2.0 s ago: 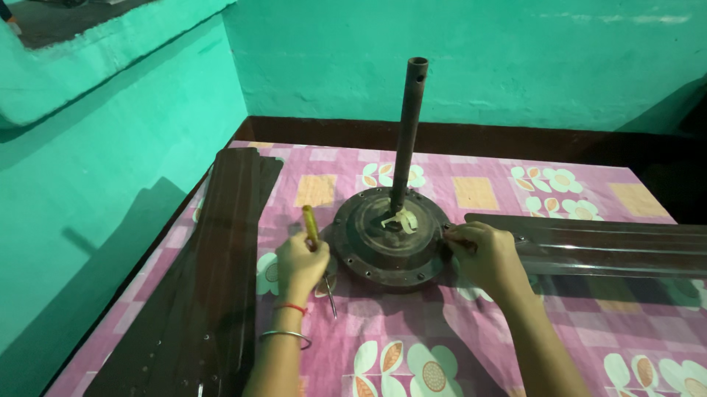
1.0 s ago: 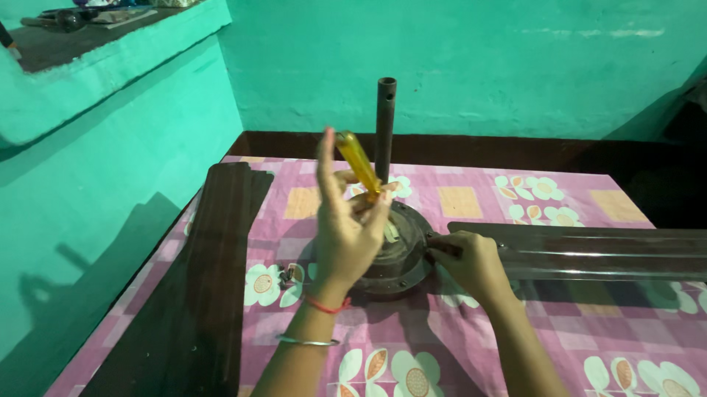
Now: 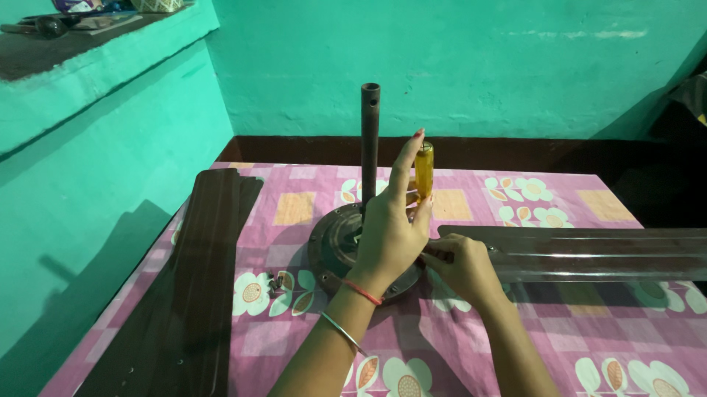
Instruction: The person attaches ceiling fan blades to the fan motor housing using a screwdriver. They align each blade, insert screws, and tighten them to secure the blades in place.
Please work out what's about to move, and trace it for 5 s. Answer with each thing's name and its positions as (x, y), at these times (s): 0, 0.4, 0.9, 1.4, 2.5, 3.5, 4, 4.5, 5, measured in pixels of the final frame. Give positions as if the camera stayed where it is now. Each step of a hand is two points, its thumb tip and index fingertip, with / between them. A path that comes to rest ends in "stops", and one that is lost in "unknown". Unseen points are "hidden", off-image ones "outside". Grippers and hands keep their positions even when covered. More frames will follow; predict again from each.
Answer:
yellow-handled screwdriver: (423, 194) (421, 193) (432, 190) (434, 181) (443, 183) (441, 178) (439, 176) stops
left hand: (431, 197)/(415, 134) (429, 197)/(415, 133) (449, 188)/(441, 133) (452, 179)/(448, 121) (457, 179)/(461, 121) (459, 171)/(464, 118) (460, 171)/(459, 120) (457, 174)/(456, 121) (451, 169)/(454, 116)
right hand: (423, 257)/(426, 245) (423, 258)/(424, 242) (423, 259)/(426, 244) (422, 258)/(426, 244) (421, 255)/(426, 244) (421, 257)/(427, 245) (421, 255)/(426, 243) (438, 298)/(442, 233) (436, 294)/(440, 230)

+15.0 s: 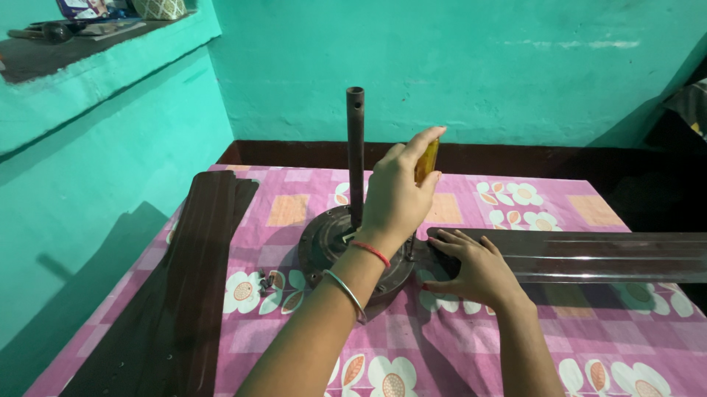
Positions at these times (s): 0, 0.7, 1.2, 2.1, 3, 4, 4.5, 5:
left hand: (442, 173)/(441, 125) (445, 175)/(439, 129) (451, 170)/(441, 130) (459, 169)/(449, 130) (455, 167)/(447, 131) (449, 167)/(442, 128) (460, 170)/(439, 138) (451, 164)/(444, 132)

